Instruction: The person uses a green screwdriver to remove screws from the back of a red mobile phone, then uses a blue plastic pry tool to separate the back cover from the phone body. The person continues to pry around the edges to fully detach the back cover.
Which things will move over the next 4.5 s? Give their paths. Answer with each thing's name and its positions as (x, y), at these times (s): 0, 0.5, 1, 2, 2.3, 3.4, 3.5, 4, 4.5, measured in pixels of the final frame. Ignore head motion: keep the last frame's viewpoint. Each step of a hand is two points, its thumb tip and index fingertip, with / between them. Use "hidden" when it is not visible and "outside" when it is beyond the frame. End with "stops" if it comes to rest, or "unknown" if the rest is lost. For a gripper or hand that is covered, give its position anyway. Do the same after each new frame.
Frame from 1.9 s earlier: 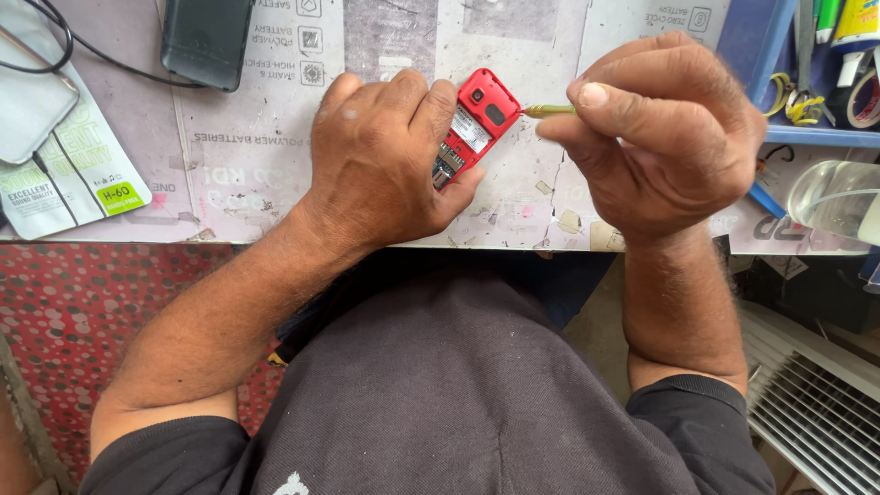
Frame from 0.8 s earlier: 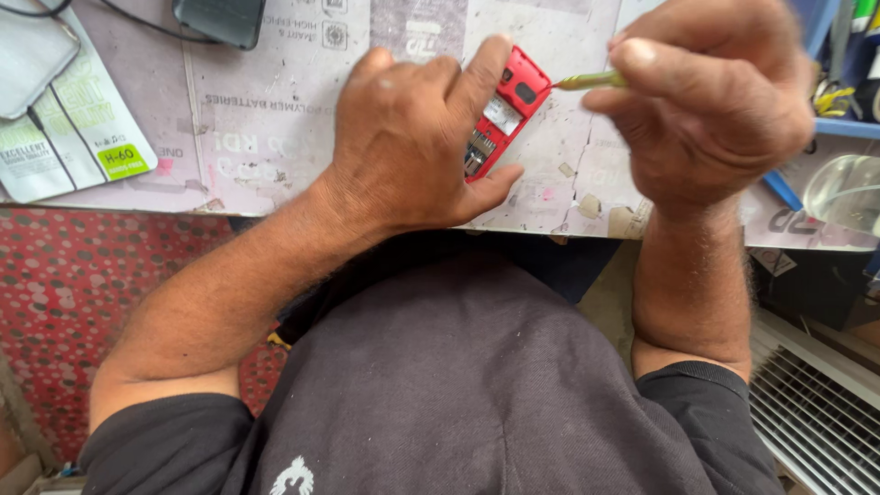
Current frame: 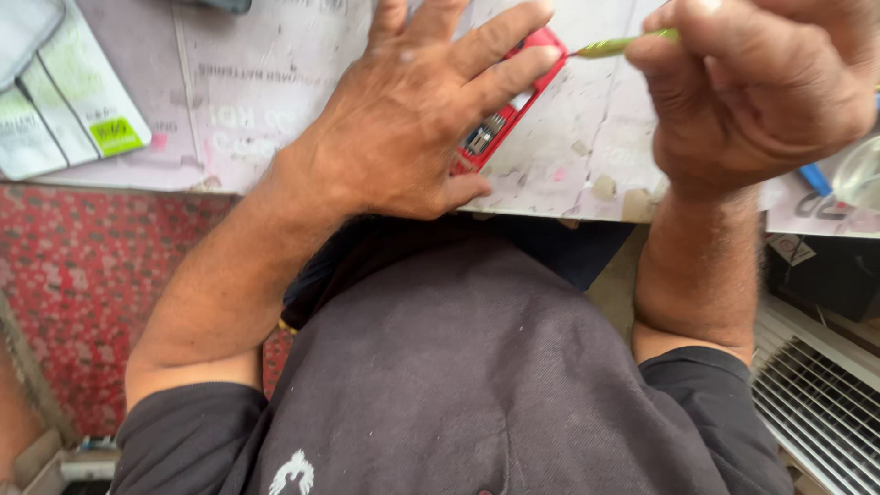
red mobile phone: (506, 104) (515, 105) (482, 112) (494, 93) (500, 86) (521, 77) (523, 76) (530, 71) (541, 65)
green screwdriver: (622, 45) (615, 56) (565, 61) (590, 21) (600, 8) outside outside outside outside
left hand: (489, 188)/(552, 50) (498, 196)/(574, 18) (484, 205)/(521, 7) (489, 200)/outside (497, 196)/outside (510, 188)/outside (513, 188)/outside (518, 187)/outside (528, 180)/outside
right hand: (622, 52)/(683, 14) (590, 90)/(643, 55) (555, 93)/(590, 56) (591, 31)/outside (603, 16)/outside outside outside outside (647, 6)/outside

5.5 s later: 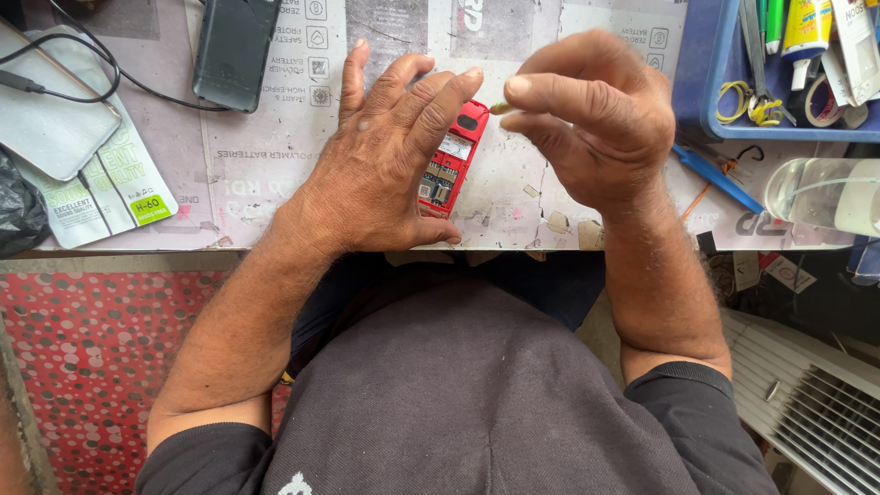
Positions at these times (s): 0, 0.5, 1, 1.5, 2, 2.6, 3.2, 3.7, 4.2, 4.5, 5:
red mobile phone: (450, 158) (449, 153) (426, 147) (426, 147) (426, 147) (426, 147) (426, 147) (426, 147) (422, 152) (429, 153) (433, 152)
green screwdriver: (502, 107) (531, 79) (575, 41) (576, 44) (570, 33) (557, 24) (381, 32) (461, 7) (518, 76) (483, 75) (467, 59)
black phone back cover: (236, 45) (236, 45) (236, 45) (222, 28) (296, 76) (316, 84) (300, 77) (299, 96) stops
left hand: (459, 245)/(472, 77) (469, 246)/(477, 79) (506, 109)/(480, 68) (287, 56)/(210, 2) (334, 94)/(269, 36) (362, 119)/(294, 61) (371, 120)/(339, 104) (310, 120)/(295, 107) (438, 212)/(411, 138) (448, 214)/(424, 121) (448, 202)/(427, 120)
right hand: (500, 125)/(512, 85) (528, 81)/(551, 28) (573, 42)/outside (584, 37)/outside (576, 20)/outside (562, 15)/outside (386, 28)/outside outside (518, 77)/(571, 21) (483, 85)/(522, 31) (462, 71)/(495, 17)

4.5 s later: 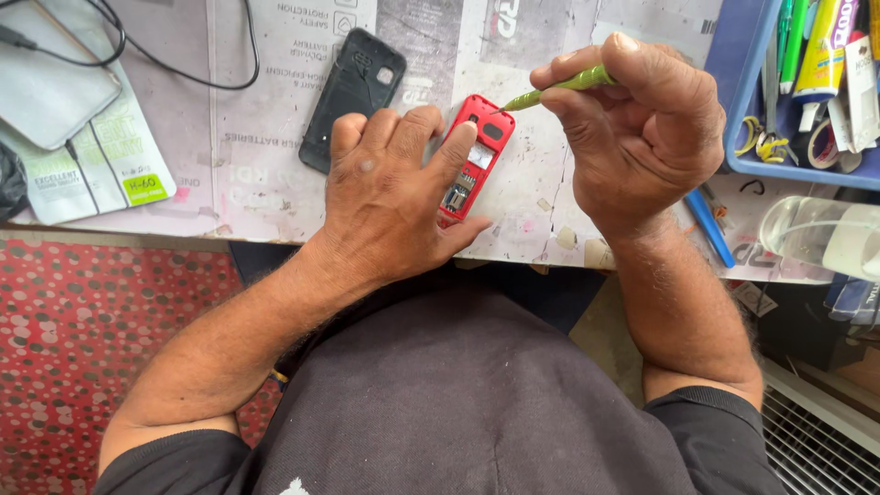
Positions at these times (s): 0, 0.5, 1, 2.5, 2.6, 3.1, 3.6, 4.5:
red mobile phone: (470, 162) (473, 161) (473, 158) (532, 28) (532, 22) (530, 51) (519, 83) (452, 111)
green screwdriver: (558, 88) (540, 68) (511, 78) (511, 19) (515, 10) outside (476, 6) (482, 4)
left hand: (483, 229)/(472, 128) (484, 216)/(475, 127) (483, 218)/(474, 126) (498, 196)/(482, 82) (513, 190)/(480, 70) (510, 77)/outside (510, 38)/(483, 38) (474, 157)/(441, 67)
right hand: (551, 98)/(618, 45) (527, 80)/(585, 25) (505, 87)/(535, 41) (503, 26)/outside (513, 9)/outside outside (509, 115)/(529, 58) (455, 14)/outside

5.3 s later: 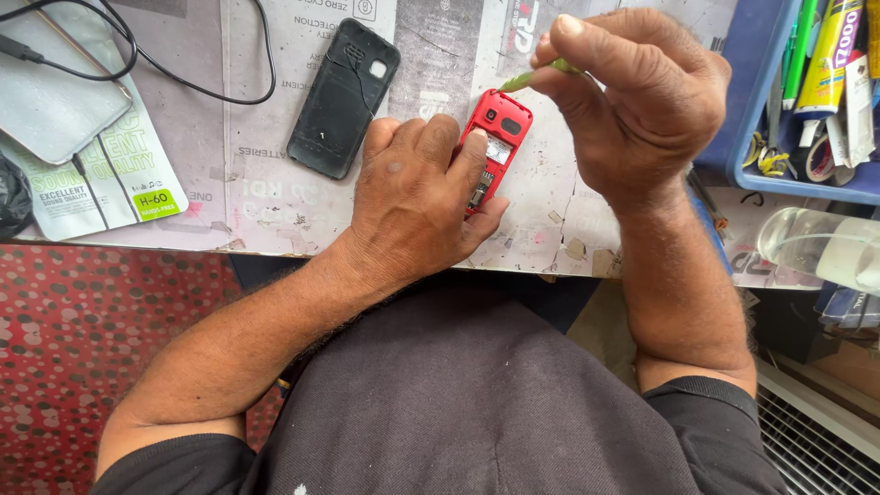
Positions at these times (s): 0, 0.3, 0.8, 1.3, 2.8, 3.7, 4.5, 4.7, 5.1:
red mobile phone: (488, 154) (491, 150) (485, 150) (485, 151) (484, 146) (487, 144) (492, 138) (487, 129) (487, 129)
green screwdriver: (535, 76) (535, 66) (527, 64) (525, 67) (524, 65) (534, 60) (568, 45) (552, 50) (599, 9)
left hand: (500, 201)/(479, 135) (504, 196)/(473, 122) (503, 203)/(466, 121) (500, 206)/(465, 123) (502, 199)/(466, 120) (506, 194)/(470, 117) (496, 126)/(460, 75) (476, 83)/(457, 93) (312, 89)/(302, 73)
right hand: (527, 74)/(554, 33) (521, 76)/(553, 28) (503, 83)/(536, 37) (530, 74)/(544, 27) (526, 70)/(541, 38) (525, 64)/(549, 6) (587, 42)/outside (584, 46)/outside (630, 2)/outside

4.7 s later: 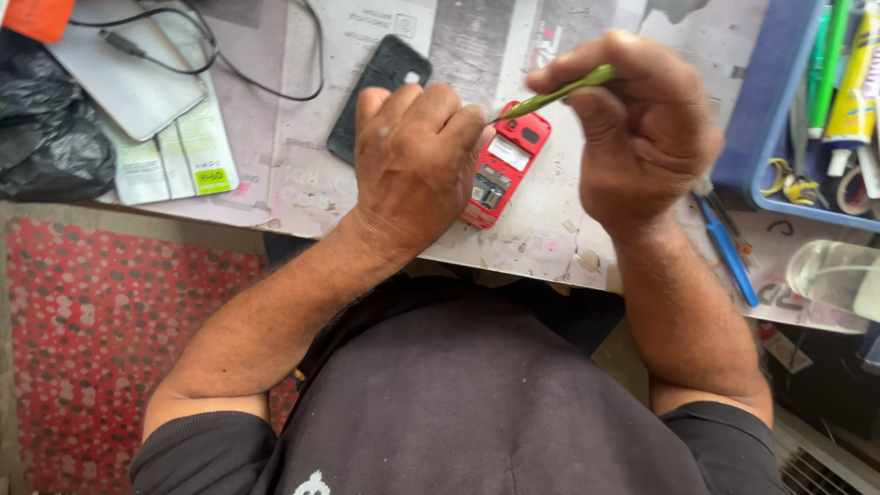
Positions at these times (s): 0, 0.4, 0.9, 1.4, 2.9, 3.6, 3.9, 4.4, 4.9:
green screwdriver: (553, 95) (601, 63) (555, 122) (576, 119) (579, 122) (562, 120) (550, 121) (502, 125) (505, 119)
left hand: (494, 120)/(476, 128) (353, 117)/(346, 103) (508, 225)/(470, 153) (508, 224)/(480, 159) (504, 238)/(475, 167) (506, 233)/(474, 167) (505, 231)/(475, 166) stops
right hand: (582, 93)/(616, 43) (628, 59)/(673, 15) (547, 129)/(605, 85) (583, 133)/(647, 84) (589, 132)/(662, 72) (568, 134)/(633, 82) (559, 139)/(611, 87) (495, 142)/(518, 114) (500, 151)/(521, 115)

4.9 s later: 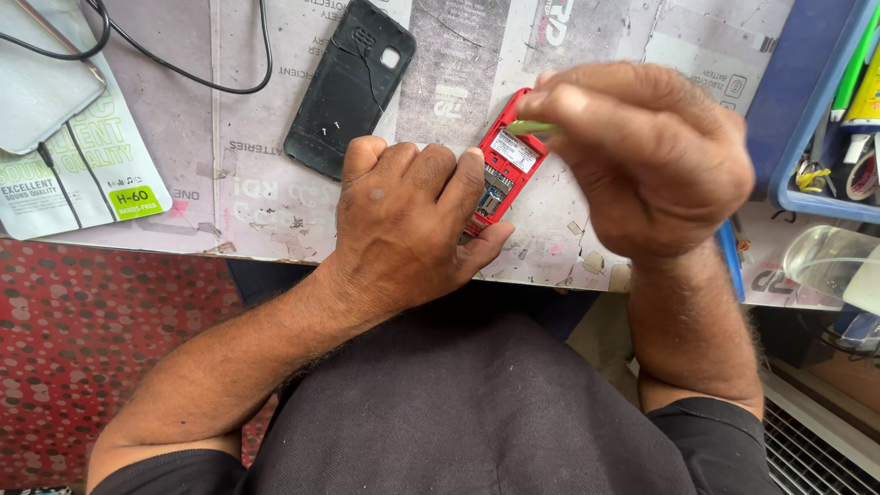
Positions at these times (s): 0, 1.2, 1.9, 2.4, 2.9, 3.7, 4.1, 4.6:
green screwdriver: (531, 127) (537, 115) (539, 115) (550, 108) (556, 100) (693, 89) (626, 161) (609, 162)
left hand: (509, 226)/(475, 155) (506, 223)/(471, 152) (505, 224)/(466, 154) (489, 195)/(463, 148) (482, 159)/(468, 125) (311, 103)/(321, 101) (491, 217)/(470, 161) (506, 232)/(485, 161)
right hand: (521, 163)/(553, 125) (529, 144)/(557, 104) (539, 121)/(575, 71) (554, 107)/(601, 57) (555, 95)/(602, 43) (705, 79)/(782, 26) (625, 168)/(707, 132) (602, 169)/(672, 135)

